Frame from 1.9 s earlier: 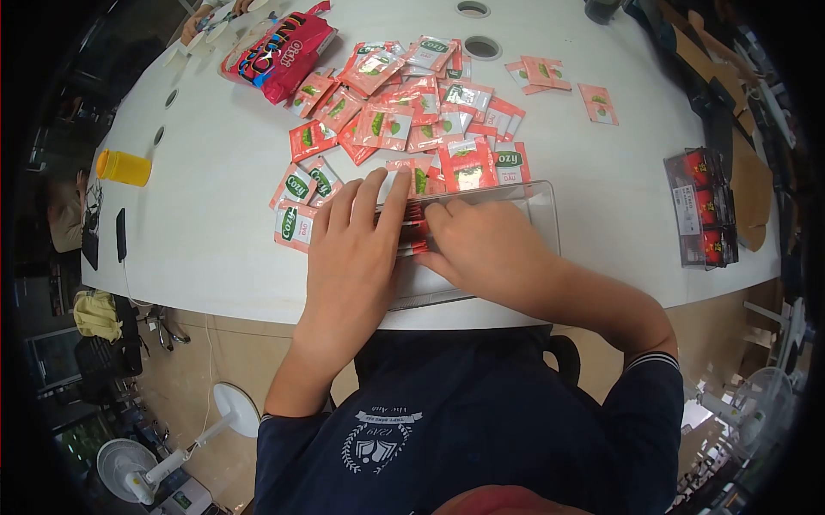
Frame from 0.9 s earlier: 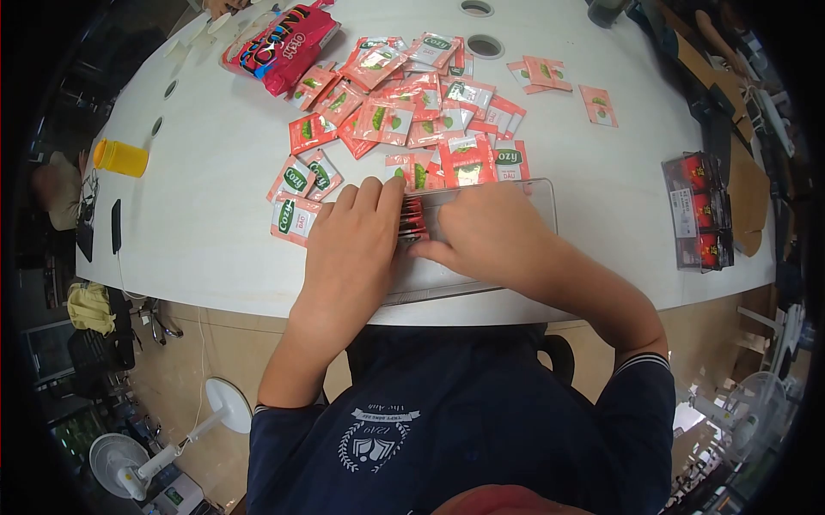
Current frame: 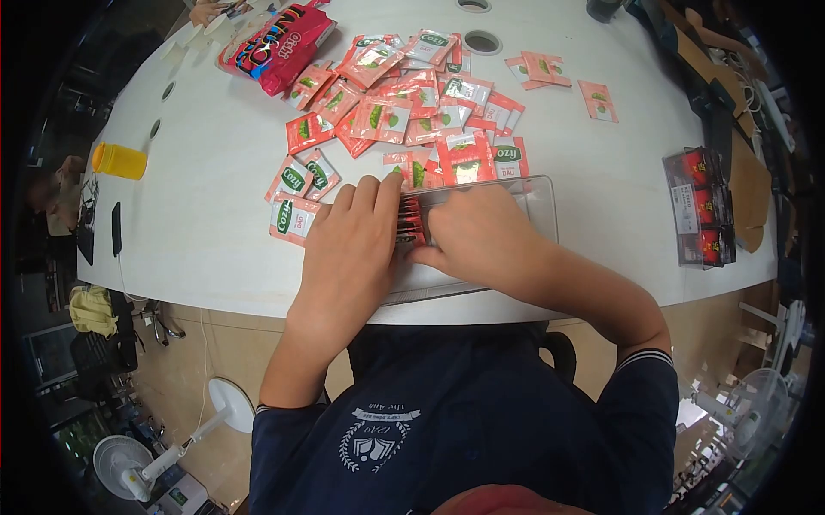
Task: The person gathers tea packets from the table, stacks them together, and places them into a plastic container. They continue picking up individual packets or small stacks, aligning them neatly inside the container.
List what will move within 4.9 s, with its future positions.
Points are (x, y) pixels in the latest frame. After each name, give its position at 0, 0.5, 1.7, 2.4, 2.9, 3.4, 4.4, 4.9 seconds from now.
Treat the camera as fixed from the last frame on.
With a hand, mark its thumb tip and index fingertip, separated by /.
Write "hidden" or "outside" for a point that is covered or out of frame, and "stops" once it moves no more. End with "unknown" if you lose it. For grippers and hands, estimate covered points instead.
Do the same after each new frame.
stack of red Cozy tea packets: (410, 219) (410, 220) (407, 220) (388, 223) stops
stack of red Cozy tea packets: (509, 157) (509, 157) (509, 157) (512, 157) (412, 96) (375, 87) (388, 98) (403, 97)
red strawberry tea packet: (464, 158) (464, 158) (464, 158) (464, 158) (464, 158) (486, 115) hidden hidden
red Cozy tea packet: hidden hidden hidden hidden hidden (460, 162) (457, 161) (478, 121)
left hand: (384, 245)/(397, 178) (380, 243)/(395, 181) (388, 256)/(399, 174) (410, 96)/(415, 95) (423, 85)/(428, 75) (376, 70)/(390, 63) (373, 96)/(404, 60) (388, 75)/(420, 73)
right hand: (417, 260)/(455, 239) (420, 258)/(454, 240) (486, 194)/(537, 194) (530, 163)/(536, 149) (466, 90)/(479, 88) (490, 114)/(506, 115) (476, 158)/(492, 141) (470, 108)/(497, 107)

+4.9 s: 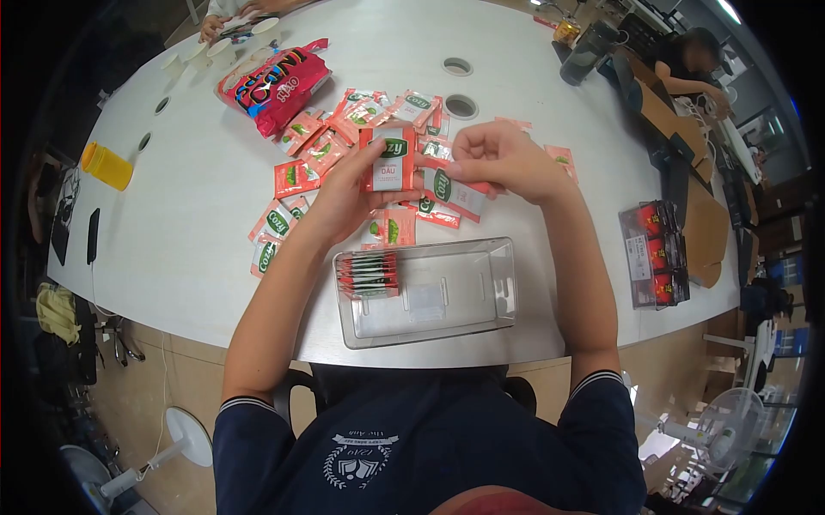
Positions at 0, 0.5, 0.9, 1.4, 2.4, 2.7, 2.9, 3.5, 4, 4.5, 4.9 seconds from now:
stack of red Cozy tea packets: (388, 158) (381, 156) (383, 160) (370, 152) (392, 161) (407, 169) (406, 165) (411, 167) (403, 170) (417, 181) (415, 272)
left hand: (379, 139)/(407, 138) (374, 136)/(397, 135) (379, 134)/(406, 133) (372, 162)/(386, 132) (401, 154)/(399, 120) (410, 164)/(411, 139) (406, 170)/(417, 140) (393, 175)/(423, 144) (408, 177)/(426, 161) (404, 216)/(419, 223) (390, 339)/(398, 166)
right hand: (449, 178)/(472, 177) (434, 242)/(449, 221) (434, 150)/(442, 153) (454, 213)/(459, 184) (426, 186)/(452, 168) (413, 204)/(393, 129) (416, 201)/(396, 126) (415, 202)/(395, 131) (403, 204)/(388, 132) (442, 176)/(432, 151) (474, 238)/(467, 218)

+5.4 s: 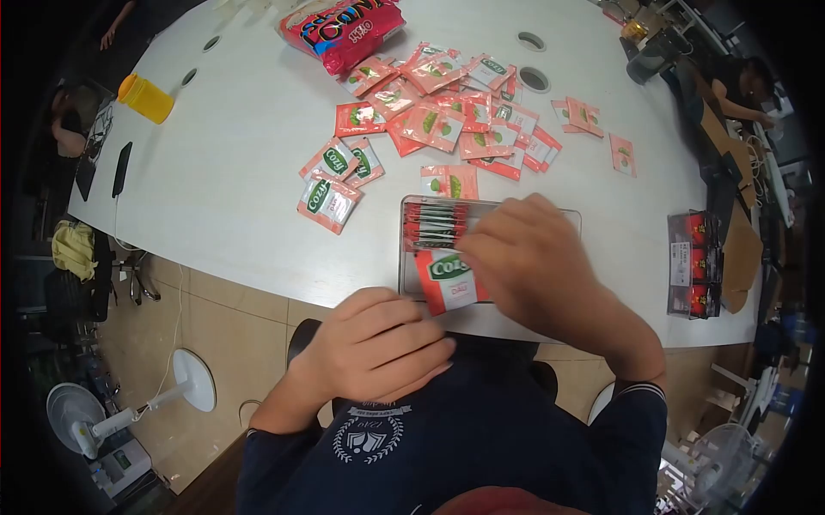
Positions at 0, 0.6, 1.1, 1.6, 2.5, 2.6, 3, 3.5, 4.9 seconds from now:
stack of red Cozy tea packets: (450, 278) (423, 247) (424, 250) (420, 248) (415, 246) (415, 246) (416, 246) (416, 248) (428, 245)
left hand: (436, 352)/(443, 345) (449, 332)/(451, 296) (456, 317)/(461, 279) (456, 320)/(464, 283) (455, 319)/(468, 278) (454, 318)/(467, 279) (451, 317)/(465, 281) (451, 319)/(465, 277) (476, 335)/(488, 288)
right hand: (480, 260)/(475, 254) (450, 264)/(449, 244) (460, 267)/(474, 259) (473, 263)/(478, 252) (486, 273)/(487, 263) (487, 274)/(488, 263) (480, 277)/(486, 268) (480, 273)/(486, 267) (536, 160)/(560, 132)

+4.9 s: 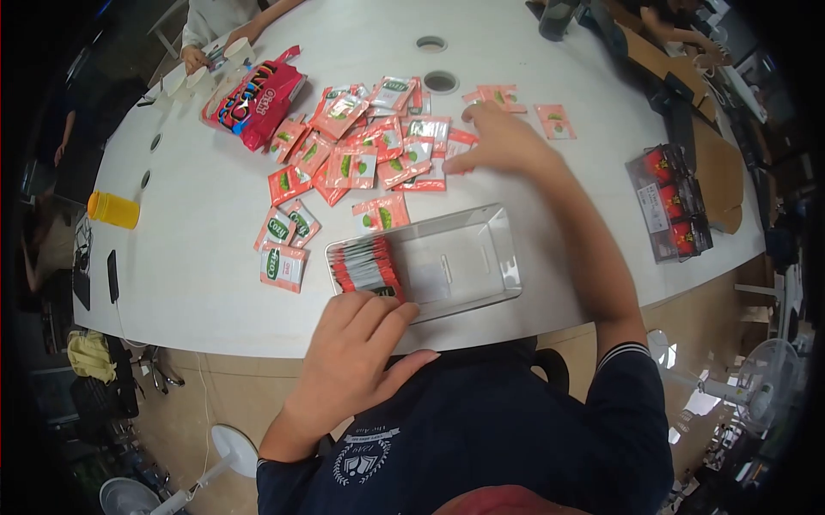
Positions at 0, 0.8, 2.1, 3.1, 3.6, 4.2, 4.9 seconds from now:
stack of red Cozy tea packets: (460, 147) (382, 108) (323, 135) (317, 140) (319, 144) stops
left hand: (424, 356)/(415, 311) (379, 123)/(401, 87) (322, 119)/(322, 91) (306, 136)/(307, 98) (296, 126)/(308, 97) (310, 134)/(315, 95) (328, 136)/(343, 101)
right hand: (457, 163)/(476, 125) (384, 169)/(385, 132) (395, 135)/(427, 125) (388, 155)/(388, 156) (448, 134)/(444, 126) (337, 162)/(321, 89) (340, 160)/(309, 89)

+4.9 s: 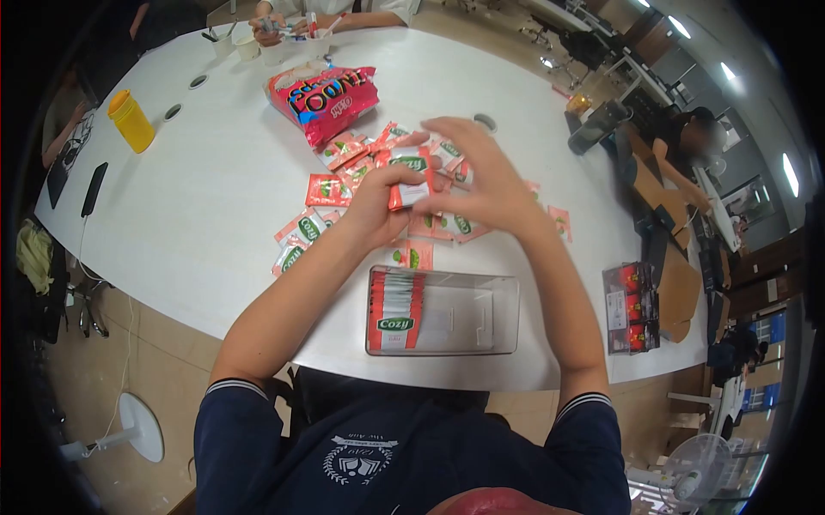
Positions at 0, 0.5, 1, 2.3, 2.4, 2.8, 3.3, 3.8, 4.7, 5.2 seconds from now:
stack of red Cozy tea packets: (409, 178) (425, 298) (387, 329) (372, 326) (372, 327) (373, 330) (374, 329) stops
left hand: (416, 173)/(430, 148) (438, 323)/(431, 207) (406, 383)/(419, 356) (402, 361)/(421, 345) (402, 364)/(420, 346) (401, 365)/(416, 347) (395, 368)/(410, 348) (390, 365)/(409, 348) (396, 363)/(416, 344) (398, 366)/(414, 344)
right hand: (425, 199)/(428, 129) (455, 290)/(453, 271) (409, 331)/(407, 309) (429, 325)/(429, 326) (427, 325)/(428, 324) (424, 322)/(439, 320) (429, 325)/(439, 324) (431, 315)/(435, 304) (439, 319)/(438, 313) (425, 340)/(404, 317)

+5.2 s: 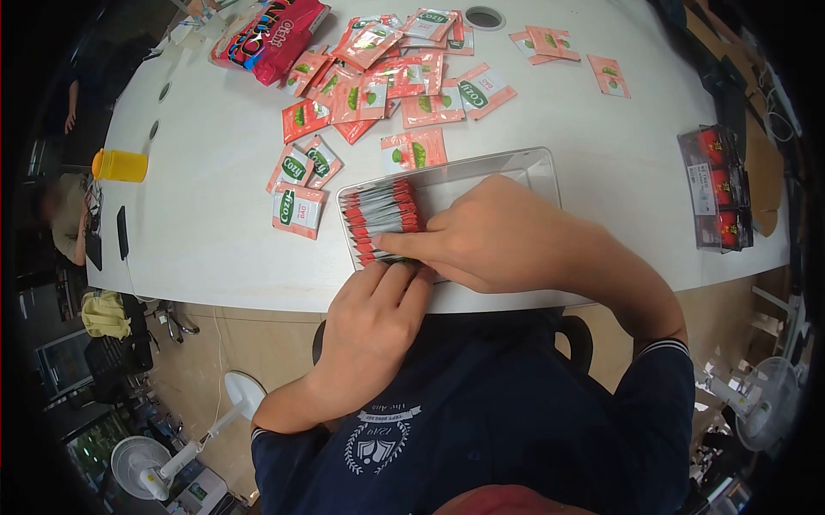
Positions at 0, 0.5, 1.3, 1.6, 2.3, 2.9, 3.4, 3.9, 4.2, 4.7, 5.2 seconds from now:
stack of red Cozy tea packets: (388, 250) (391, 251) (387, 250) (387, 250) (393, 258) (398, 267) stops
left hand: (410, 303)/(424, 273) (407, 306)/(422, 266) (405, 304)/(423, 265) (405, 304)/(424, 270) (415, 325)/(425, 288) (344, 59)/(340, 25) (362, 80)/(364, 46) (393, 74)/(395, 43) (359, 75)/(363, 41) stops
right hand: (437, 264)/(403, 241) (458, 229)/(449, 203) (453, 237)/(459, 228) (450, 247)/(468, 244) (487, 221)/(484, 218) (645, 43)/(608, 83) (554, 62)/(563, 65) (561, 67)/(566, 47) (562, 65)/(567, 62) (564, 62)/(571, 66) (563, 63)/(573, 69)

